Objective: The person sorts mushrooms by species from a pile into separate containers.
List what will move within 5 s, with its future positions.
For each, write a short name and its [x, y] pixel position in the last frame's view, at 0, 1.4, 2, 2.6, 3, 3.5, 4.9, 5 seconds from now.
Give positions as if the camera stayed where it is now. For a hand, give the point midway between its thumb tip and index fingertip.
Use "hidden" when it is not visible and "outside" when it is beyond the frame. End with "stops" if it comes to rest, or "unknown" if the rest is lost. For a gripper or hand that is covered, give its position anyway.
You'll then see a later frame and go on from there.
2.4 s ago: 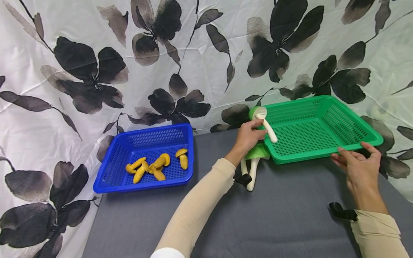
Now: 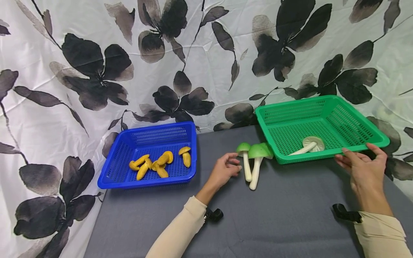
green-capped toy mushroom with white stem: [246, 160] [245, 160] [242, 156] [237, 149] [237, 147] [239, 142] [257, 127] [259, 127]
left hand: [245, 161] [250, 162] [247, 157] [242, 150] [241, 147] [243, 143] [262, 128] [264, 128]

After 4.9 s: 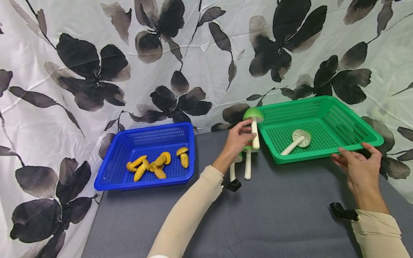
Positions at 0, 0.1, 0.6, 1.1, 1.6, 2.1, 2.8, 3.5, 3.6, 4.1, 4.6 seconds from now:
green-capped toy mushroom with white stem: [254, 125] [256, 125] [265, 123] [275, 124] [284, 139] stops
left hand: [260, 127] [261, 127] [271, 124] [278, 126] [268, 129] [253, 130] [239, 140] [231, 153] [231, 156] [232, 163] [237, 164]

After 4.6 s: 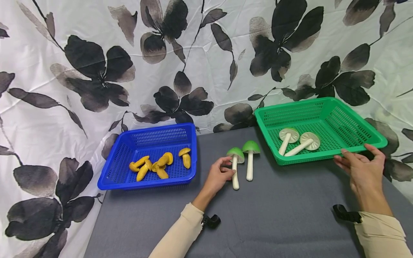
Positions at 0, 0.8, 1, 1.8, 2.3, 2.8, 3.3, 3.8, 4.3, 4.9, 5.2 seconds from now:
green-capped toy mushroom with curved white stem: [235, 166] [236, 165] [237, 164] [234, 157] [239, 150] [246, 143] [249, 137] [257, 132] [265, 129] [280, 139] [280, 139]
left hand: [239, 165] [242, 166] [242, 165] [239, 156] [244, 149] [251, 142] [254, 136] [262, 130] [270, 128] [270, 129] [259, 131]

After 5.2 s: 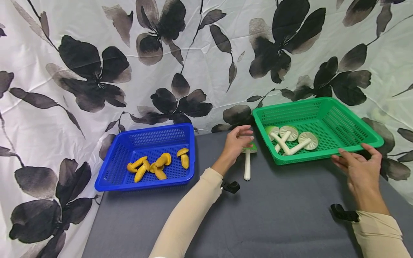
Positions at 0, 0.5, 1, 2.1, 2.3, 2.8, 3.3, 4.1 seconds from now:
green-capped toy mushroom with white stem: [248, 158] [248, 158] [248, 158] [250, 159] [252, 159] [253, 159] [247, 156] [248, 140]
left hand: [258, 132] [245, 140] [243, 151] [256, 158] [258, 159] [259, 160] [254, 157] [254, 142]

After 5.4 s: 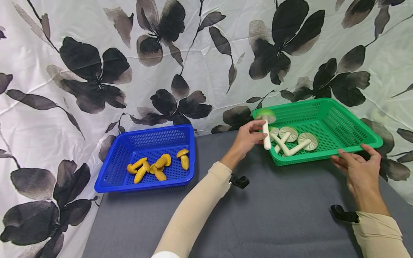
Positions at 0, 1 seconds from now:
green-capped toy mushroom with white stem: [265, 126] [296, 145]

